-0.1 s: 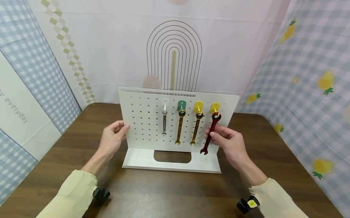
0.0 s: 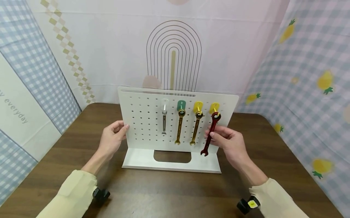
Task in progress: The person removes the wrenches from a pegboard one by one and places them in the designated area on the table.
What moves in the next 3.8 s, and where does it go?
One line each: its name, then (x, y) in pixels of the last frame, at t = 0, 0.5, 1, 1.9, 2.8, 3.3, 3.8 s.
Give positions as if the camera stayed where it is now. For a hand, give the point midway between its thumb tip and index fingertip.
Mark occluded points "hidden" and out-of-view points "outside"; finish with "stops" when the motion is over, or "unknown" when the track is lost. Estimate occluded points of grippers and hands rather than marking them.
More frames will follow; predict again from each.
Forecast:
red combination wrench: (211, 134) (211, 137) (212, 141) (216, 141) (226, 147) (232, 150) (239, 153)
right hand: (210, 131) (210, 132) (210, 133) (215, 133) (225, 139) (230, 142) (238, 144)

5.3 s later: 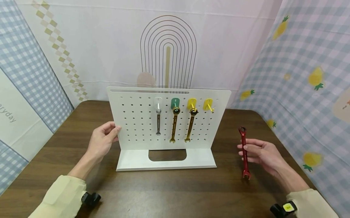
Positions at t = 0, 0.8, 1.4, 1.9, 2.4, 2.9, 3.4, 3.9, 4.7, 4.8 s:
red combination wrench: (244, 153) (250, 153) (251, 152) (253, 152) (254, 151) stops
right hand: (243, 144) (247, 143) (248, 142) (250, 142) stops

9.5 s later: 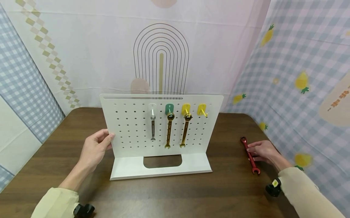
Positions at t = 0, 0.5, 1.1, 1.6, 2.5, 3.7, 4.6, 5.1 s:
right hand: (248, 148) (250, 148) (251, 148) (254, 147) (243, 142) (229, 141) (217, 140) (210, 137)

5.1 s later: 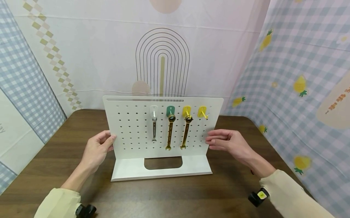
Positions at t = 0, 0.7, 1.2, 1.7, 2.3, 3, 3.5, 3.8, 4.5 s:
gold combination wrench: (186, 133) (186, 133) (186, 133) (186, 133) (186, 133) (186, 133) (186, 136) (187, 138) (188, 141)
right hand: (210, 138) (203, 136) (200, 136) (196, 134) (192, 132) (188, 132) (187, 134) stops

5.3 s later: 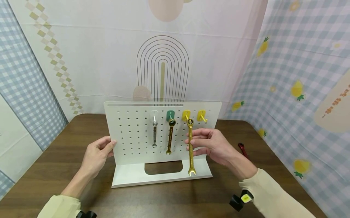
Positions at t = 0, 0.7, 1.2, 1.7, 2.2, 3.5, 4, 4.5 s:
gold combination wrench: (191, 148) (195, 147) (204, 152) (212, 155) (217, 157) (230, 158) (233, 159) (235, 160)
right hand: (190, 139) (194, 139) (203, 146) (211, 149) (215, 150) (229, 151) (232, 152) (234, 152)

